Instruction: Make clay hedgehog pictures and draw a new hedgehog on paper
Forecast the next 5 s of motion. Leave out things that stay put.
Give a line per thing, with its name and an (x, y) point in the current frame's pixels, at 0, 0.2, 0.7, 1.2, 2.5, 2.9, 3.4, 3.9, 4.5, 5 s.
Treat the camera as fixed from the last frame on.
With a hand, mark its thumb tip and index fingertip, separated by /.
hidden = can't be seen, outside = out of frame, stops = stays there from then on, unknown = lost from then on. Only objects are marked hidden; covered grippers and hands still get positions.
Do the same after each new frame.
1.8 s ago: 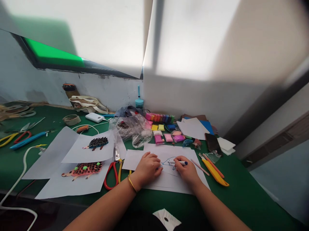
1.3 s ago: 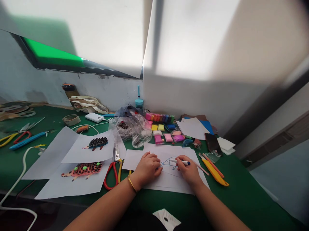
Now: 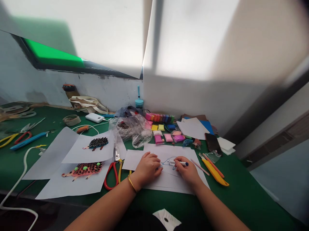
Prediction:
white marker with blue end: (178, 163) (178, 163) (177, 163) (178, 163) (185, 158) (180, 161) (180, 161) (181, 162) stops
right hand: (175, 160)/(174, 162) (175, 160)/(174, 162) (175, 160)/(173, 162) (176, 160)/(174, 162) (182, 156)/(180, 156) (177, 159)/(175, 160) (177, 159)/(175, 160) (178, 159)/(177, 161) stops

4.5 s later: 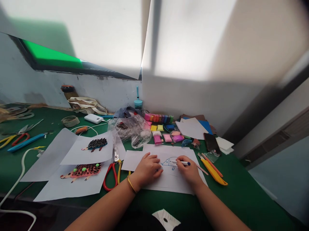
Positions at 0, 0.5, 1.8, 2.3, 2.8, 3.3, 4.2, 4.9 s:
white marker with blue end: (181, 163) (180, 164) (190, 157) (181, 160) (182, 161) (182, 161) (182, 163) (182, 160)
right hand: (178, 160)/(176, 162) (178, 161)/(176, 164) (187, 154)/(185, 154) (178, 158)/(176, 158) (180, 158)/(177, 159) (181, 159)/(178, 161) (181, 161)/(178, 163) (181, 158)/(178, 158)

